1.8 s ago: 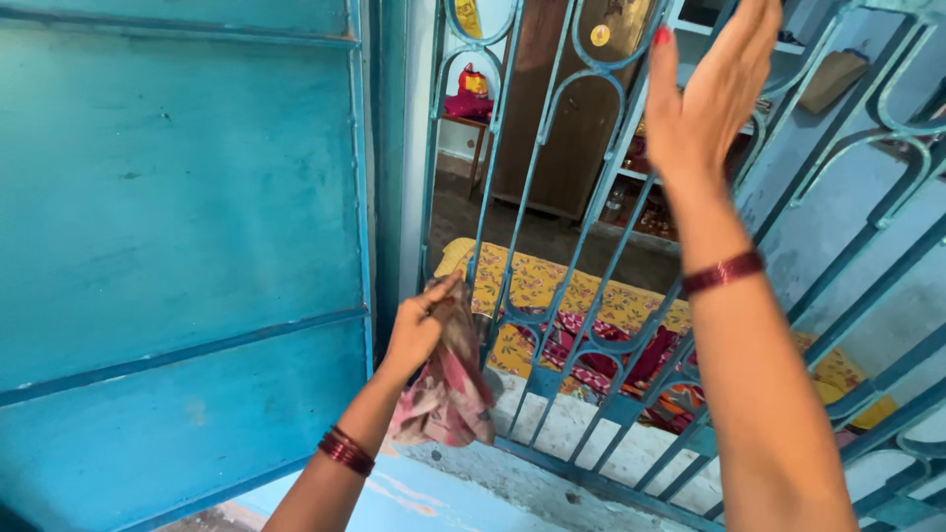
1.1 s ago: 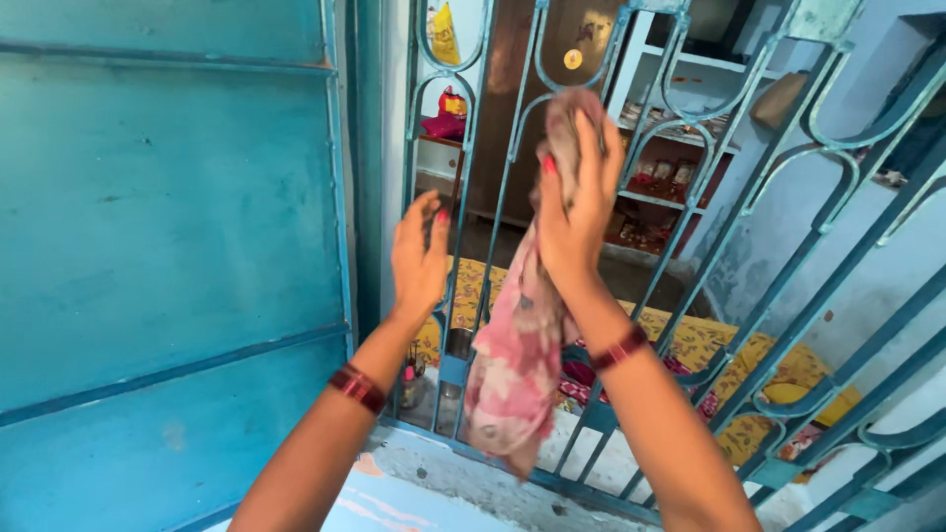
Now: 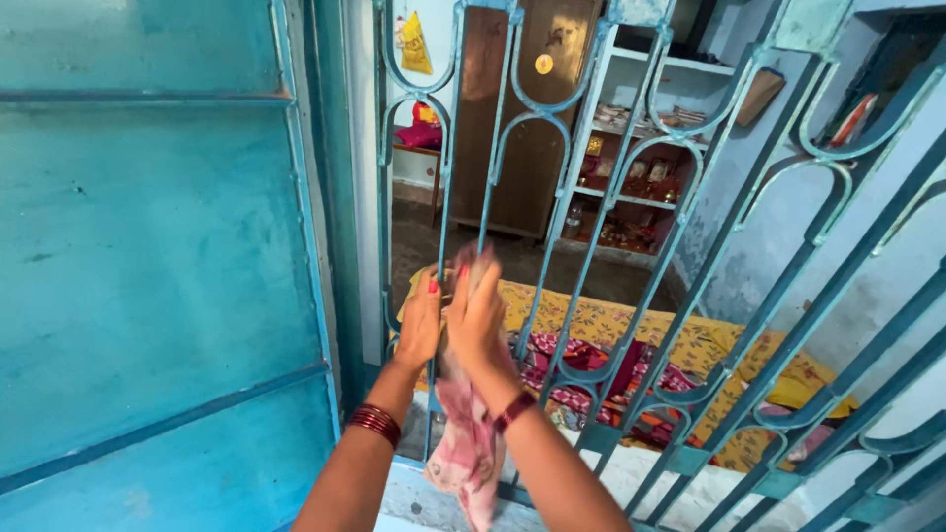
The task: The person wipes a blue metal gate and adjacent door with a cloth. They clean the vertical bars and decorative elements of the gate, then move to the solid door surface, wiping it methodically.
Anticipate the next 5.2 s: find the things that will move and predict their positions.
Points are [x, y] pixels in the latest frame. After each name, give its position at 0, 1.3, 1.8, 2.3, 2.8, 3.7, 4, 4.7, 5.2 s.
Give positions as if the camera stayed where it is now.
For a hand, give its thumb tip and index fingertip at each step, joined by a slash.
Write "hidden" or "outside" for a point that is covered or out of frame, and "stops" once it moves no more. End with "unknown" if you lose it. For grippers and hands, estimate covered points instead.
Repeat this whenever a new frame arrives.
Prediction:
pink floral cloth: [467, 406] [460, 380] [484, 421] [555, 423] [560, 357] [558, 379] [599, 347] [589, 394] [563, 405]
left hand: [432, 286]/[445, 275] [435, 292]/[431, 263] [425, 285]/[437, 267] [431, 290]/[464, 302] [431, 292]/[457, 337] [429, 294]/[446, 338] stops
right hand: [465, 264]/[485, 242] [470, 211]/[487, 194] [475, 319]/[468, 293] [526, 327]/[530, 306] [573, 254]/[553, 215] [595, 278]/[573, 243] [617, 248]/[589, 223] [614, 325]/[587, 308] [580, 289]/[601, 250]

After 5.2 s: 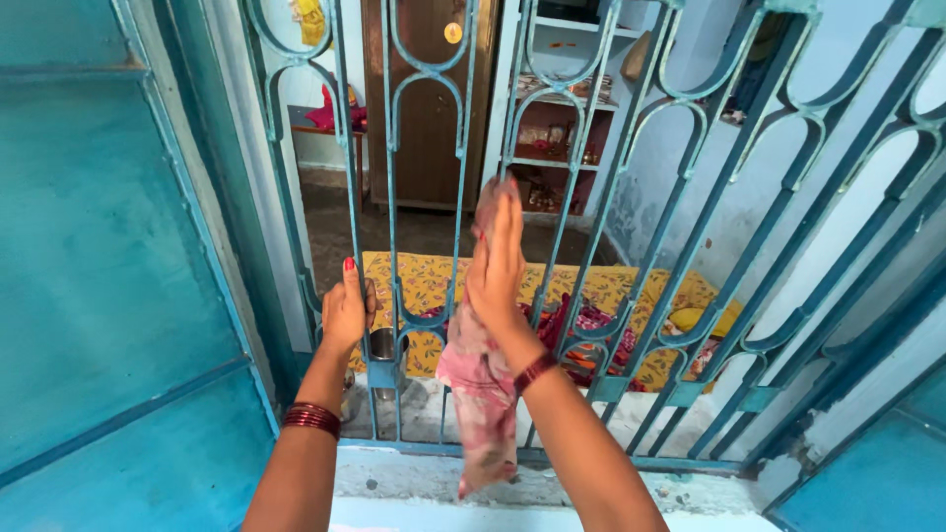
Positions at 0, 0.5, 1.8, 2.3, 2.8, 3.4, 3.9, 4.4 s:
pink floral cloth: [482, 355] [486, 304] [479, 421] [544, 348] [540, 406] [528, 393] [598, 220] [588, 256]
left hand: [348, 267]/[372, 311] [345, 267]/[369, 312] [335, 269]/[361, 314] [329, 266]/[355, 310] [328, 268]/[355, 313] [331, 269]/[358, 310] [334, 270]/[359, 307] [338, 270]/[306, 254]
right hand: [487, 243]/[500, 201] [496, 168]/[524, 133] [481, 355]/[486, 311] [549, 269]/[525, 240] [546, 337]/[509, 311] [561, 316]/[522, 291] [657, 48]/outside [610, 114]/[574, 77]

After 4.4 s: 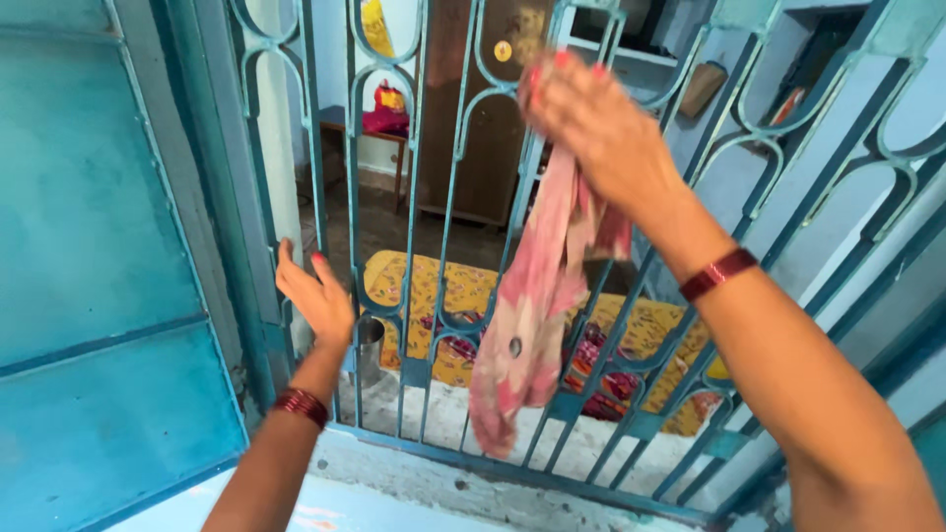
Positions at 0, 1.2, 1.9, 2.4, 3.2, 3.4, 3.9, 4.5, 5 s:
pink floral cloth: [544, 266] [463, 280] [422, 250] [412, 278] [272, 350] [252, 293] [286, 374] [271, 363] [294, 378]
left hand: [324, 256]/[297, 239] [429, 318]/[399, 296] [381, 348]/[369, 304] [331, 343]/[307, 301] [216, 206]/[165, 168] [256, 156]/[207, 113] [264, 306]/[262, 286] [286, 276]/[278, 252] [263, 298]/[289, 303]
right hand: [574, 129]/[539, 91] [474, 87]/[472, 17] [382, 30]/outside [408, 191]/[376, 129] [343, 156]/[373, 94] [380, 161]/[414, 108] [393, 166]/[405, 126] [387, 164]/[398, 127] [386, 165]/[396, 130]

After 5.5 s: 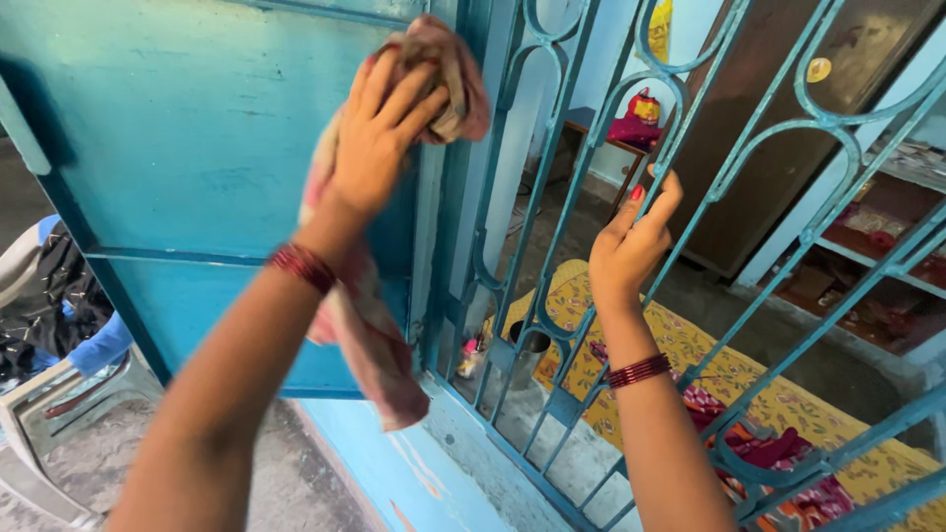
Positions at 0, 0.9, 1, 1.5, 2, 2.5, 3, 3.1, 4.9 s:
pink floral cloth: [355, 236] [341, 420] [351, 427] [350, 318] [351, 225] [348, 306] [409, 264] [431, 211] hidden
left hand: [414, 134]/[431, 103] [400, 371]/[412, 361] [399, 376]/[412, 366] [399, 232]/[413, 225] [414, 88]/[425, 74] [391, 230]/[408, 212] [365, 200]/[387, 123] [326, 179]/[339, 117] [312, 255]/[302, 203]
right hand: [636, 201]/[660, 165] [627, 209]/[653, 172] [627, 209]/[653, 173] [631, 209]/[653, 173] [628, 208]/[648, 178] [490, 261]/[518, 224] [475, 115]/[506, 76] [498, 25]/outside unknown

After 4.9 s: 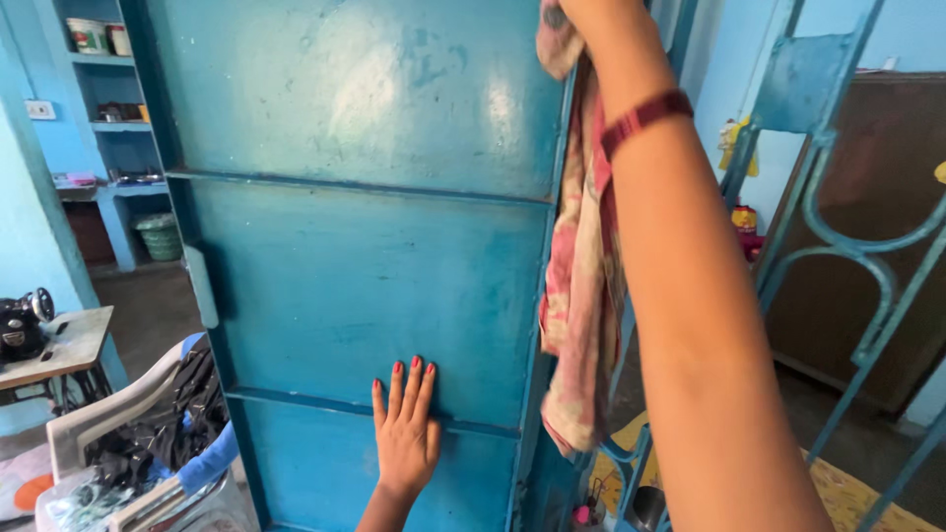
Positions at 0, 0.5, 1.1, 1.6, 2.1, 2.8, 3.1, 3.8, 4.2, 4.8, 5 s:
pink floral cloth: hidden [539, 360] [492, 383] [496, 378] [475, 408] [418, 414] [369, 402] [467, 405] [495, 510] [430, 508] [382, 525]
left hand: [429, 419]/[426, 366] [425, 426]/[424, 372] [430, 435]/[418, 390] [406, 463]/[406, 413] [386, 483]/[406, 430] [371, 493]/[376, 427] [378, 494]/[371, 435] [363, 493]/[375, 425] [337, 474]/[356, 412] [326, 471]/[331, 407] [305, 511]/[285, 461]

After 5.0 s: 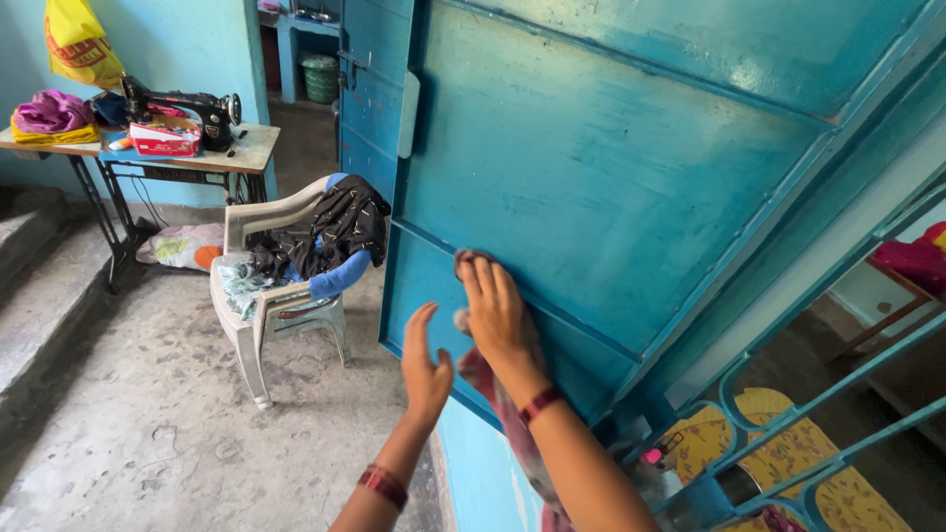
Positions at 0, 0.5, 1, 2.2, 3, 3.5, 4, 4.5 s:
pink floral cloth: [506, 399] [595, 307] [535, 333] [436, 326] [524, 473] [509, 488] [693, 469] [680, 489]
left hand: [437, 354]/[434, 306] [352, 426]/[345, 393] [331, 432]/[331, 400] [306, 453]/[311, 430] [375, 449]/[390, 435] [553, 459]/[555, 402] [794, 355]/[848, 326] [763, 369]/[800, 336]
right hand: [473, 300]/[468, 261] [671, 195]/[687, 155] [544, 210]/[547, 164] [444, 239]/[428, 206] [580, 361]/[585, 327] [575, 421]/[574, 383] outside [890, 448]/outside

